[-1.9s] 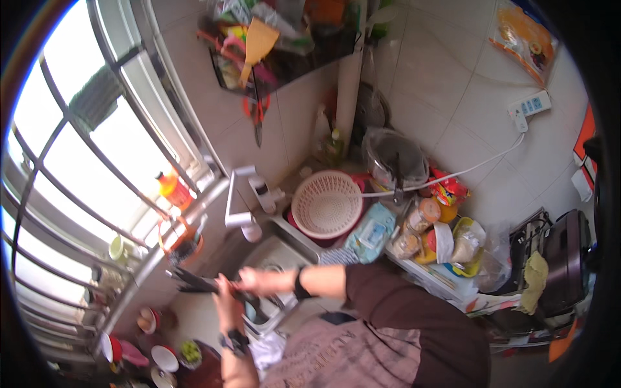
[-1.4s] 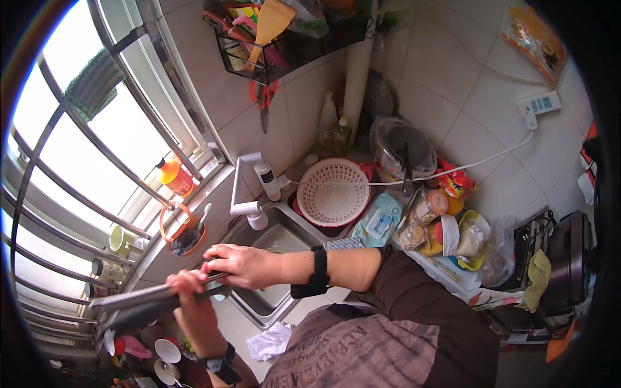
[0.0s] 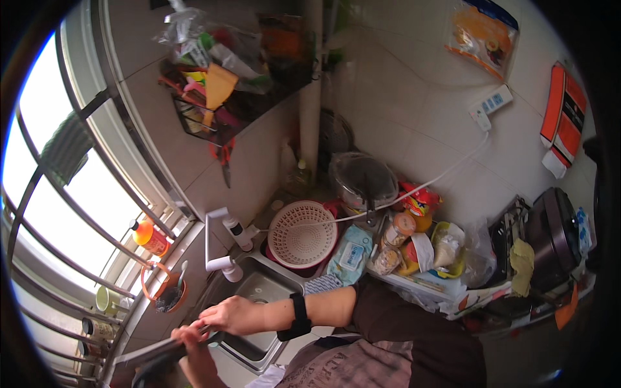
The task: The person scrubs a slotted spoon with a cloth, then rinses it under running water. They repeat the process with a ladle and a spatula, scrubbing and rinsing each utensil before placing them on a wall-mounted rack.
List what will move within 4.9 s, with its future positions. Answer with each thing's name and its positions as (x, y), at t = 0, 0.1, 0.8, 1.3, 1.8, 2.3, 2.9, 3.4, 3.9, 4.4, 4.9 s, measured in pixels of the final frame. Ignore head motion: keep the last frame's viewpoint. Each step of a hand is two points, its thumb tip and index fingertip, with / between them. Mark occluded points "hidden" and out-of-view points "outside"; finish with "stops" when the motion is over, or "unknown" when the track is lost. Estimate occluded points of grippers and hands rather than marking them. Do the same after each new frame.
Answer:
long stainless steel spatula: (189, 339) (190, 339) (191, 337) (195, 332) (217, 329) (215, 325) (221, 328) (211, 320) (194, 331) (189, 337) (192, 324)
bunch of dark-handled utensils: (180, 354) (181, 357) (184, 349) (190, 339) (212, 336) (212, 333) (222, 338) (211, 329) (194, 343) (190, 348) (192, 338)
left hand: (183, 338)/(194, 339) (178, 339)/(191, 339) (168, 343)/(180, 342) (180, 329)/(193, 333) (217, 322)/(224, 329) (215, 314)/(218, 319) (225, 319)/(228, 323) (218, 315)/(221, 320) (201, 325)/(203, 328) (194, 327)/(199, 331) (202, 319)/(205, 329)
right hand: (217, 328)/(207, 323) (210, 325)/(200, 320) (208, 329)/(198, 324) (219, 328)/(211, 323) (240, 329)/(232, 326) (234, 326)/(223, 323) (240, 329)/(232, 326) (236, 326)/(230, 324) (215, 324)/(211, 322) (215, 323)/(210, 319) (218, 319)/(213, 317)

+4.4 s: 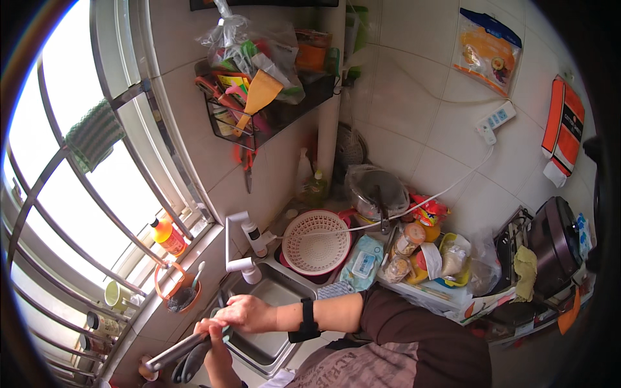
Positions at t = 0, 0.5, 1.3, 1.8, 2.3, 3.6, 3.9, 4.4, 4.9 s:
long stainless steel spatula: (204, 336) (210, 323) (236, 324) (232, 335) (251, 314) hidden hidden hidden hidden
bunch of dark-handled utensils: (204, 347) (209, 336) (233, 338) (239, 348) (249, 355) outside outside outside outside
left hand: (212, 326)/(216, 330) (221, 317)/(223, 327) (240, 324)/(244, 323) (246, 335)/(236, 321) (259, 342)/(235, 324) outside outside outside outside
right hand: (230, 323)/(225, 320) (236, 319)/(230, 316) (266, 332)/(253, 328) (262, 341)/(249, 331) (254, 324)/(248, 326) outside outside outside outside

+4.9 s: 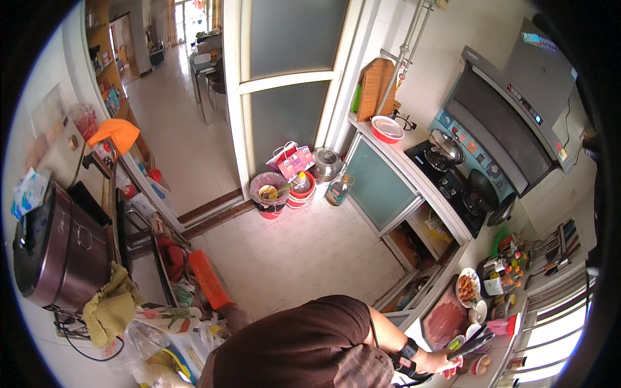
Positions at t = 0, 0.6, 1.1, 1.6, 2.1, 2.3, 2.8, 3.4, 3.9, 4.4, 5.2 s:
long stainless steel spatula: hidden hidden hidden hidden (481, 238) (487, 241) (514, 235) (550, 224) (547, 234) (540, 243) (535, 251)
bunch of dark-handled utensils: (454, 355) (426, 276) (300, 228) (306, 214) (356, 200) (366, 194) (411, 188) (415, 184) (409, 183) hidden hidden
left hand: (461, 362)/(458, 366) (439, 280)/(439, 286) (308, 229)/(307, 224) (311, 215)/(313, 212) (369, 201)/(364, 201) (374, 195)/(372, 198) (416, 193)/(416, 195) (418, 189)/(417, 191) (412, 182)/(411, 190) (416, 186)/(412, 192) (424, 190)/(422, 191)
right hand: (486, 347)/(482, 343) (487, 318)/(482, 315) (466, 233)/(459, 234) (461, 208)/(454, 210) (486, 229)/(485, 230) (488, 239)/(486, 237) (517, 232)/(515, 233) (557, 221)/(556, 224) (553, 232)/(554, 233) (543, 238)/(543, 242) (538, 245)/(537, 251)

